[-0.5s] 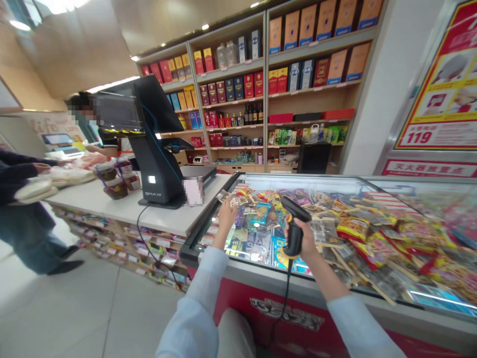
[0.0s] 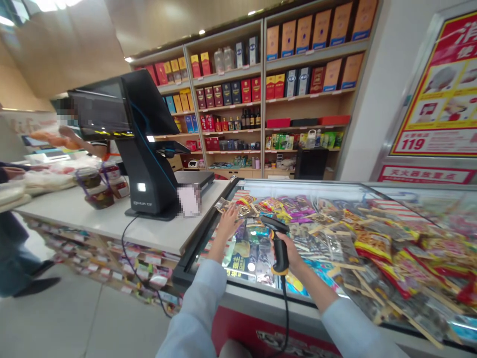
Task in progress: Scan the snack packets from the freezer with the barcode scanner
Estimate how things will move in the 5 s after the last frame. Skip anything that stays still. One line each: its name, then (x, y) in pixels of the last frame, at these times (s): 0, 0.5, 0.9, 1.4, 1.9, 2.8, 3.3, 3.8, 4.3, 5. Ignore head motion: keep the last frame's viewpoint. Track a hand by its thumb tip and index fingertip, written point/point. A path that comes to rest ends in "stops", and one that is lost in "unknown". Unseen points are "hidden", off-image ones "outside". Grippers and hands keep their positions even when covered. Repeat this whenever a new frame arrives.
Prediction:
black and yellow barcode scanner: (279, 245) (279, 246) (279, 246) (278, 249) (277, 248) (393, 252) outside outside (395, 278) (301, 248)
small clear brown snack packet: (240, 211) (238, 210) (231, 202) (229, 204) (229, 204) (300, 212) (344, 234) (348, 234) (351, 238) hidden
small clear brown snack packet: hidden hidden hidden hidden hidden (244, 216) (244, 216) (244, 216) (244, 216) (235, 214)
left hand: (242, 219)/(240, 207) (234, 213)/(236, 211) (227, 210)/(228, 217) (225, 208)/(227, 215) (225, 208)/(228, 214) (292, 213)/(294, 219) (337, 237)/(331, 227) (348, 247)/(344, 234) (342, 239)/(339, 226) (232, 215)/(230, 207)
right hand: (274, 232)/(272, 241) (274, 231)/(271, 242) (274, 230)/(271, 240) (272, 233)/(270, 243) (272, 232)/(270, 243) (390, 234)/(375, 236) outside/(470, 285) outside/(467, 290) unknown

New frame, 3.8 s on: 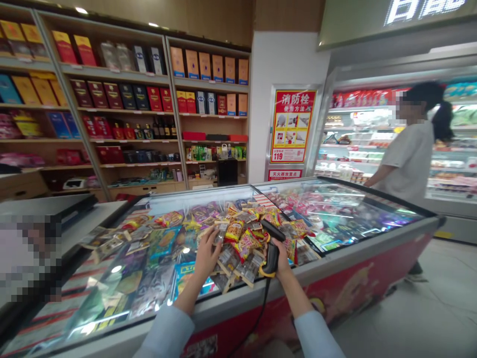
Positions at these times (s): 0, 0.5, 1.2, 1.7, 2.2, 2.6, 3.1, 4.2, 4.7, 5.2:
black and yellow barcode scanner: (272, 250) (235, 253) (167, 259) (128, 283) (127, 285) (125, 284) (127, 283) (166, 258) (262, 242) (275, 252)
small clear brown snack packet: (111, 247) (111, 247) (105, 246) (116, 244) (112, 247) (88, 242) (88, 247) (137, 243) (195, 252) (212, 249)
left hand: (219, 241)/(220, 230) (212, 236)/(212, 225) (100, 249)/(101, 239) (117, 259)/(125, 242) (113, 255)/(110, 248) (83, 242)/(102, 240) (76, 245)/(99, 241) (136, 248)/(138, 244) (204, 254)/(204, 243) (218, 256)/(218, 242)

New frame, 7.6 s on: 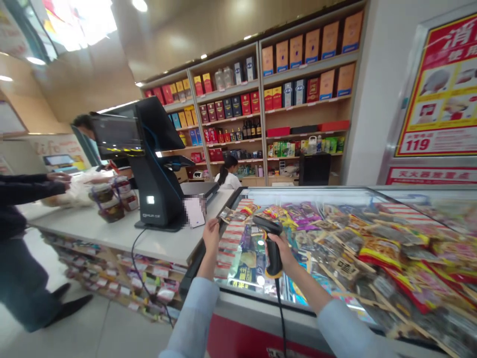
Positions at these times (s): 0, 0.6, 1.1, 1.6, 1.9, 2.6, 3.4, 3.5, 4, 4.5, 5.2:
black and yellow barcode scanner: (273, 248) (264, 254) (264, 253) (262, 256) (264, 254) (267, 251) (267, 248) (268, 248) (334, 249) outside outside
small clear brown snack packet: (227, 215) (227, 214) (228, 218) (235, 216) (228, 211) (232, 208) (231, 209) (234, 211) (258, 208) (347, 239) (347, 243)
left hand: (217, 223)/(216, 220) (228, 219)/(226, 213) (230, 221)/(226, 217) (229, 220)/(225, 211) (226, 218)/(226, 206) (229, 217)/(230, 207) (229, 218)/(231, 206) (230, 220)/(233, 208) (258, 233)/(266, 225) (360, 250)/(355, 234) (367, 257)/(357, 238)
right hand: (267, 233)/(265, 241) (260, 237)/(258, 251) (259, 236)/(258, 250) (258, 237)/(257, 250) (260, 236)/(258, 248) (265, 234)/(264, 243) (265, 234)/(261, 242) (264, 233)/(261, 241) (325, 229)/(323, 240) outside unknown

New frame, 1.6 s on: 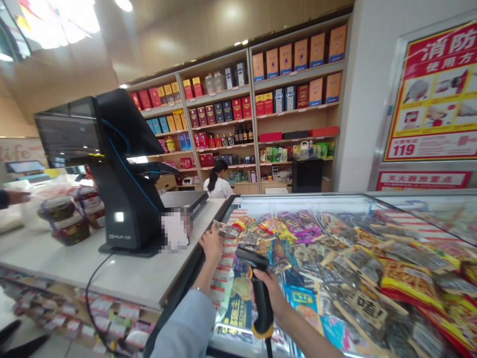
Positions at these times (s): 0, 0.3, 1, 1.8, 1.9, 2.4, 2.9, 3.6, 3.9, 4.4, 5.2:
black and yellow barcode scanner: (260, 293) (263, 290) (266, 286) (266, 281) (266, 282) (360, 292) outside outside outside outside (273, 279)
small clear brown snack packet: (227, 231) (217, 226) (223, 223) (220, 224) (224, 226) (257, 227) (380, 269) (379, 274) (381, 276) hidden hidden
left hand: (218, 238)/(215, 226) (215, 235)/(215, 220) (219, 234)/(220, 222) (219, 235)/(221, 221) (220, 238)/(223, 224) (254, 261)/(263, 247) (382, 279)/(372, 257) (391, 289)/(373, 261) (394, 287)/(372, 259) (273, 237)/(273, 231) (223, 247)/(230, 242)
right hand: (254, 266)/(253, 282) (256, 265)/(254, 279) (263, 263)/(261, 273) (263, 261)/(258, 271) (261, 261)/(257, 270) (343, 260)/(345, 279) outside unknown

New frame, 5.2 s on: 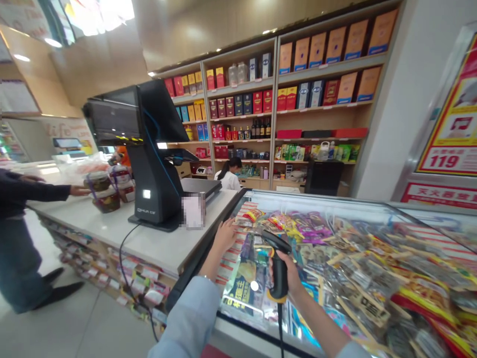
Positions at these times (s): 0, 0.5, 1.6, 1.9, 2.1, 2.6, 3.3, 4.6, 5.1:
black and yellow barcode scanner: (279, 266) (278, 269) (280, 268) (275, 273) (275, 275) (273, 276) (272, 275) (270, 277) (357, 326)
small clear brown snack packet: (240, 222) (237, 222) (220, 221) (222, 221) (220, 222) (219, 227) (225, 229) hidden hidden
left hand: (233, 233)/(239, 230) (234, 226)/(236, 223) (228, 224)/(231, 215) (229, 225)/(231, 224) (226, 221)/(227, 226) (218, 214)/(234, 213) (218, 216)/(235, 225) unknown
right hand: (274, 250)/(271, 259) (274, 249)/(270, 260) (276, 250)/(271, 259) (268, 255)/(268, 262) (267, 256)/(266, 264) (264, 257)/(263, 264) (263, 257)/(263, 266) (261, 256)/(261, 263) (341, 285)/(337, 293)

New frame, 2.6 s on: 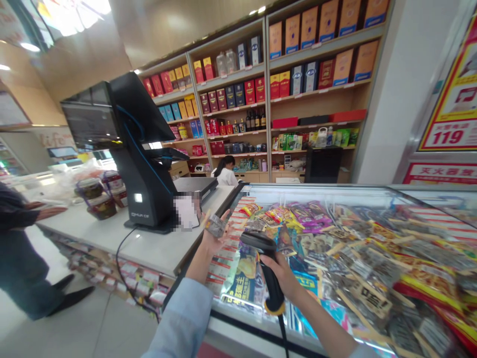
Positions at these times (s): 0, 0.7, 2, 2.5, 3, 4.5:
black and yellow barcode scanner: (269, 272) (268, 272) (266, 274) (355, 321) outside (469, 305)
small clear brown snack packet: (215, 226) (220, 227) hidden hidden (372, 249) hidden
left hand: (212, 213)/(229, 210) (212, 215)/(230, 222) unknown
right hand: (259, 254)/(259, 261) (258, 254)/(259, 263) (256, 253)/(257, 259) (337, 280)/(334, 287) outside (470, 282)/(437, 272)

